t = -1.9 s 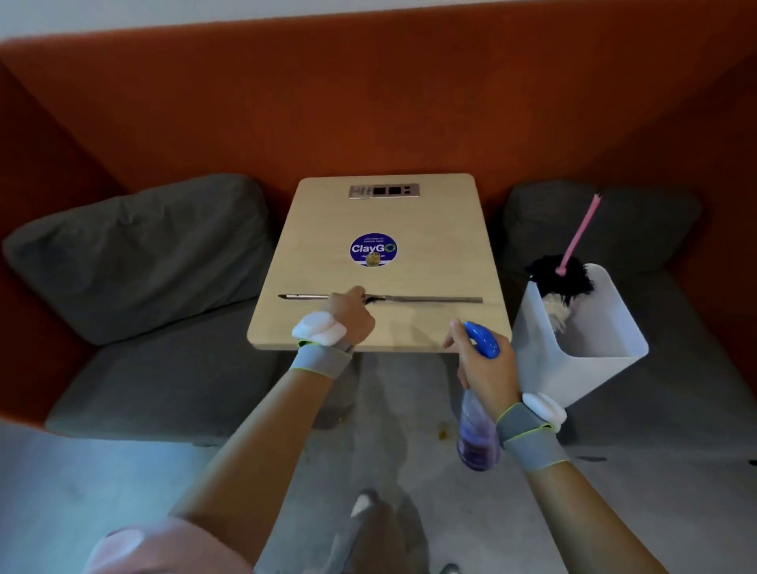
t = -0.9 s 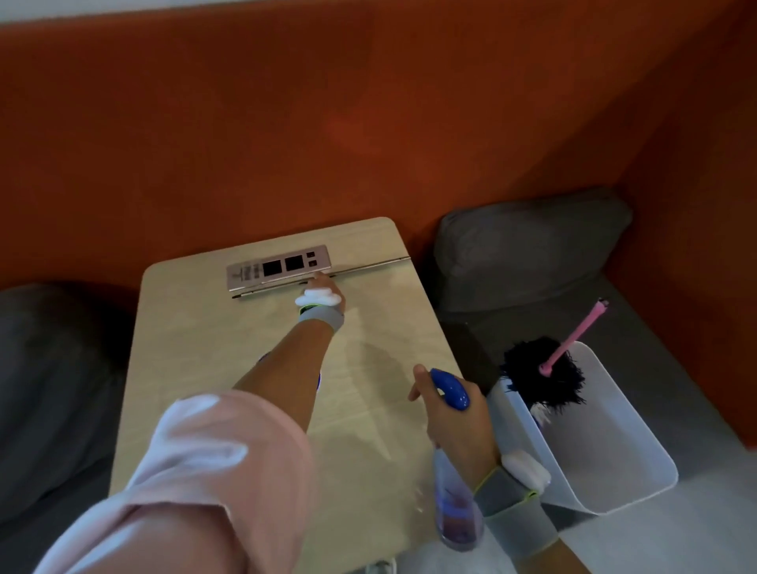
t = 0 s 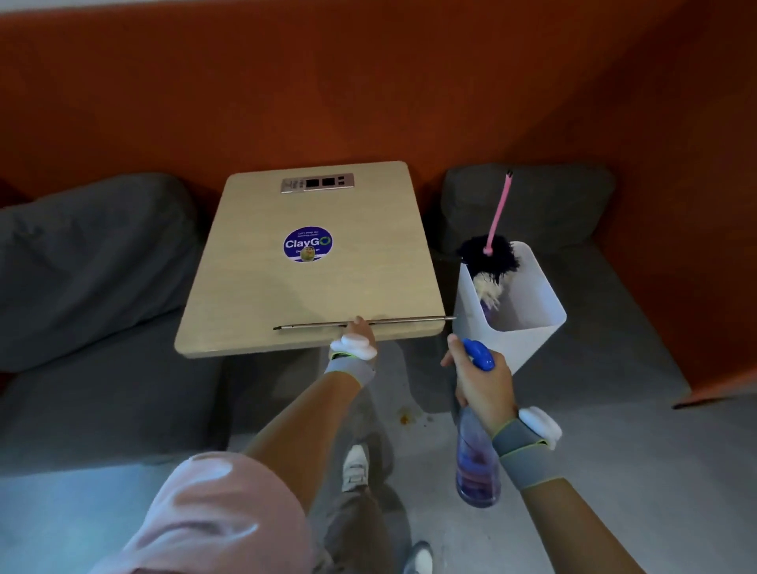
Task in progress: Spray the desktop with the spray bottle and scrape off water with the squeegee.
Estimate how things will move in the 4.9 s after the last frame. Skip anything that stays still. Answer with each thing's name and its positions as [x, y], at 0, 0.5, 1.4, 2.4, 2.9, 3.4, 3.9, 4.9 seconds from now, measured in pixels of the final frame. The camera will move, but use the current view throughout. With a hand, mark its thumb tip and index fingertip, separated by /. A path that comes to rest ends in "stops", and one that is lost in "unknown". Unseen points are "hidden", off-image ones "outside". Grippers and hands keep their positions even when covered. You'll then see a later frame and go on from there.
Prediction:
metal squeegee: [362, 323] [323, 281] [265, 202] [229, 339] [160, 379] [188, 356] [247, 350] [336, 347]
spray bottle with blue nozzle: [478, 436] [446, 406] [340, 277] [394, 404] [421, 431] [408, 389] [428, 390] [491, 417]
left hand: [367, 335]/[357, 324] [314, 296]/[316, 290] [257, 205]/[258, 204] [216, 355]/[216, 349] [183, 415]/[182, 407] [203, 388]/[207, 377] [255, 384]/[249, 375] [339, 384]/[330, 374]
right hand: [450, 334]/[445, 366] [413, 313]/[410, 346] [327, 221]/[326, 244] [354, 313]/[357, 348] [371, 336]/[377, 370] [365, 306]/[372, 339] [389, 305]/[391, 339] [462, 324]/[457, 354]

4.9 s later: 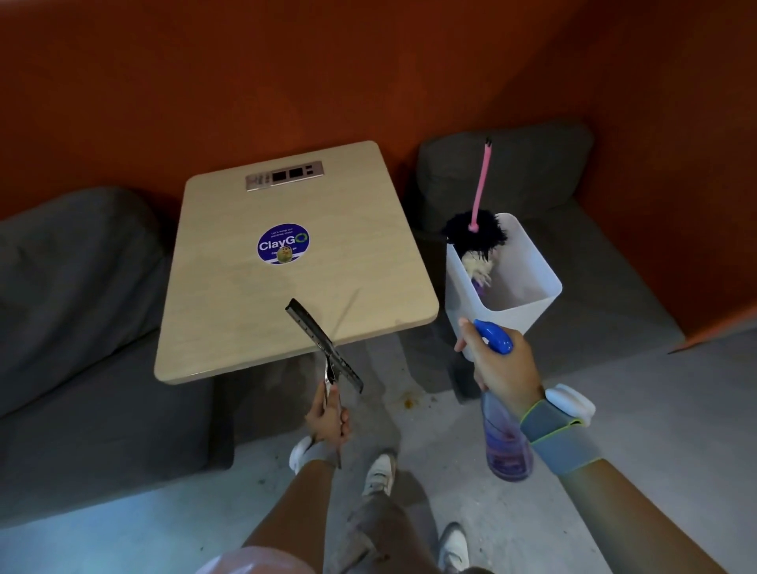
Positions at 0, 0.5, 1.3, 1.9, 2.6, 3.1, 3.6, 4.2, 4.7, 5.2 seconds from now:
metal squeegee: [328, 352] [365, 346] [328, 364] [325, 360] [356, 389] [297, 382] [330, 356] [362, 353] [365, 366] [346, 355]
spray bottle with blue nozzle: [503, 413] [506, 425] [526, 425] [502, 420] [505, 446] [475, 452] [504, 459] [511, 463] [513, 465] [520, 468]
left hand: [337, 391]/[325, 380] [358, 374]/[356, 362] [332, 406]/[322, 394] [327, 399]/[320, 388] [360, 426]/[350, 451] [315, 412]/[310, 401] [339, 394]/[329, 384] [363, 386]/[356, 375] [372, 406]/[359, 402] [362, 392]/[351, 391]
right hand: [459, 317]/[458, 350] [464, 328]/[462, 356] [481, 324]/[480, 361] [454, 324]/[455, 359] [448, 357]/[449, 381] [415, 371]/[412, 391] [448, 373]/[445, 395] [460, 375]/[458, 399] [457, 377]/[454, 401] [461, 382]/[457, 402]

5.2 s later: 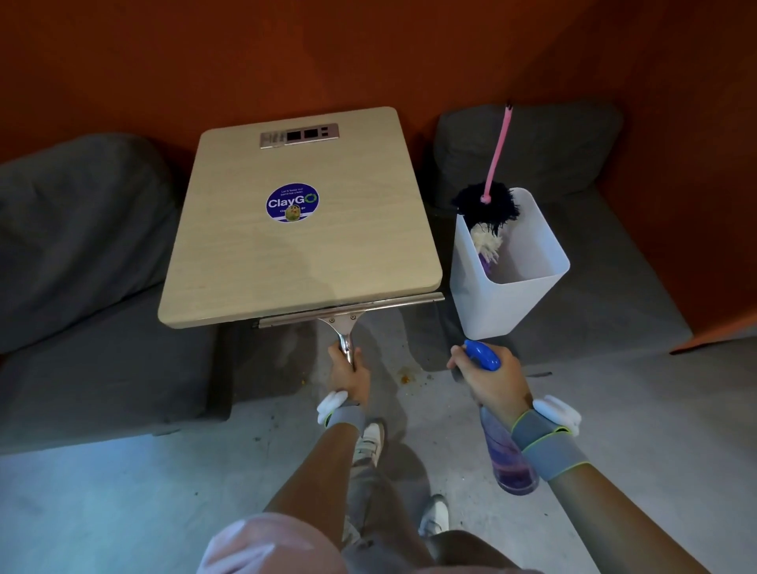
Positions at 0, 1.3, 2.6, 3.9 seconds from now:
metal squeegee: [344, 315] [339, 317] [331, 319] [525, 178]
spray bottle with blue nozzle: [504, 431] [487, 424] [488, 432] [585, 307]
left hand: [357, 352]/[347, 351] [348, 344]/[330, 342] [347, 337]/[326, 335] [501, 238]/[507, 252]
right hand: [454, 346]/[448, 363] [438, 343]/[435, 364] [436, 348]/[435, 367] [581, 214]/[570, 240]

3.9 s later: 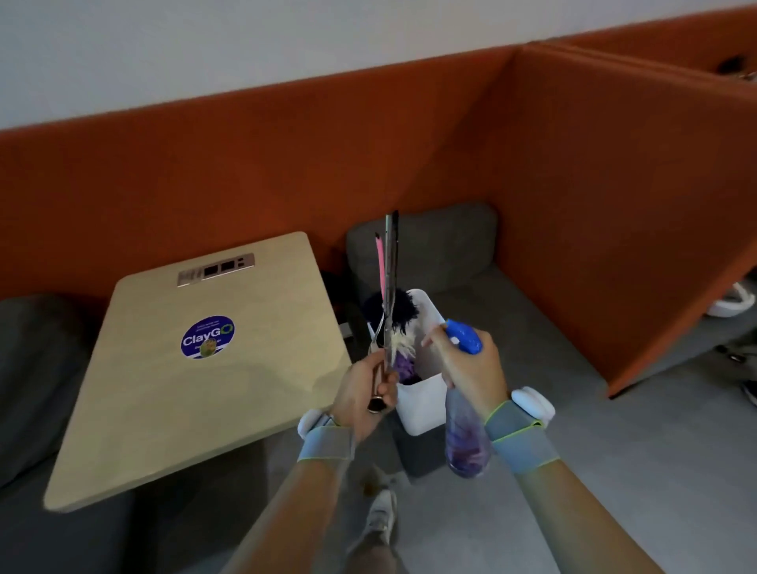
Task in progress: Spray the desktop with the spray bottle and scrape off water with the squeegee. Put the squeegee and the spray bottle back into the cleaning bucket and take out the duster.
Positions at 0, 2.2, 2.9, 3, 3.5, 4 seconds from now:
metal squeegee: [389, 302] hidden [403, 345] stops
spray bottle with blue nozzle: [465, 408] [428, 341] [427, 349] stops
fluffy duster with pink handle: [399, 325] [399, 325] [380, 320] [380, 315] [349, 291] [257, 334]
left hand: [384, 355]/[388, 370] [427, 327]/[425, 343] [397, 330]/[398, 326] [397, 323]/[398, 319] [341, 293]/[356, 292] [240, 339]/[253, 317]
right hand: [434, 330]/[435, 351] [424, 353]/[426, 354] [405, 351]/[420, 333] [405, 353]/[420, 332] [378, 347]/[383, 318] [295, 323]/[293, 310]

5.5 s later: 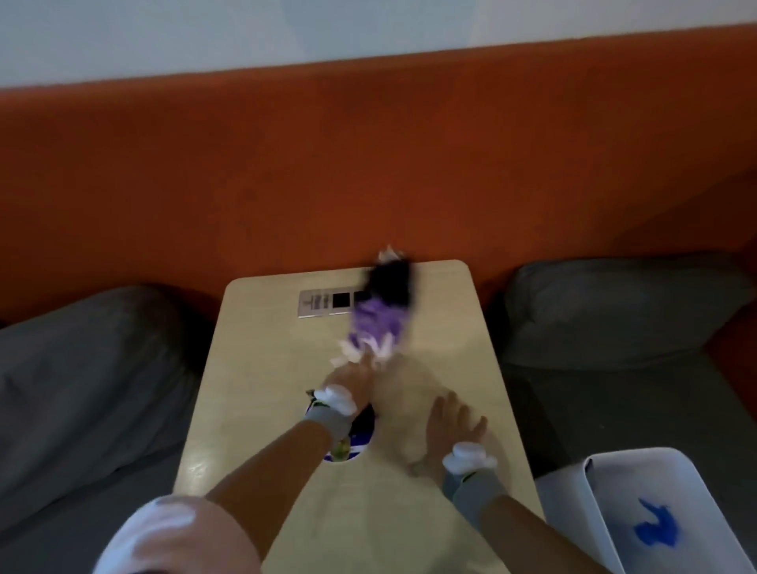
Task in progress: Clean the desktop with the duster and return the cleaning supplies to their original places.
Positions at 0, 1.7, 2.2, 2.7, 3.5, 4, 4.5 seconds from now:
fluffy duster with pink handle: [371, 341] hidden [368, 464] [357, 497] [379, 523] outside outside

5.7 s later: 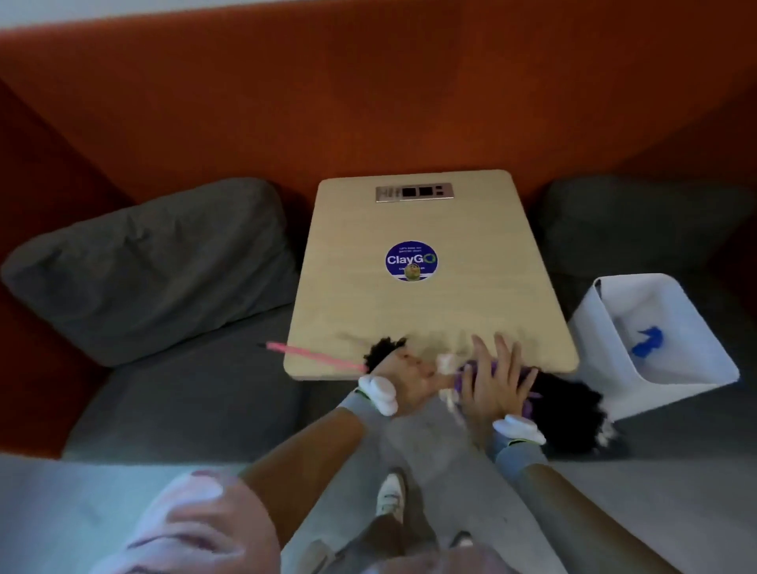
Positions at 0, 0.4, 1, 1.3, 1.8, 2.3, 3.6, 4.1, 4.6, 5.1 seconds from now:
fluffy duster with pink handle: [455, 383] [472, 368] [239, 372] [289, 295] [336, 286] [405, 251] [355, 213] [383, 256] [455, 295] [478, 320]
left hand: [423, 397]/[437, 378] [462, 366]/[464, 364] [240, 368]/[240, 356] [283, 321]/[289, 298] [339, 307]/[335, 299] [393, 273]/[396, 260] [346, 225]/[343, 222] [380, 284]/[378, 263] [434, 319]/[447, 298] [457, 335]/[478, 317]
right hand: [469, 369]/[476, 342] [489, 395]/[513, 370] [422, 399]/[425, 359] [406, 363]/[421, 341] [448, 340]/[482, 355] [439, 341]/[488, 318] [449, 274]/[480, 248] [483, 298]/[502, 280] [501, 313]/[520, 296] [501, 337]/[518, 307]

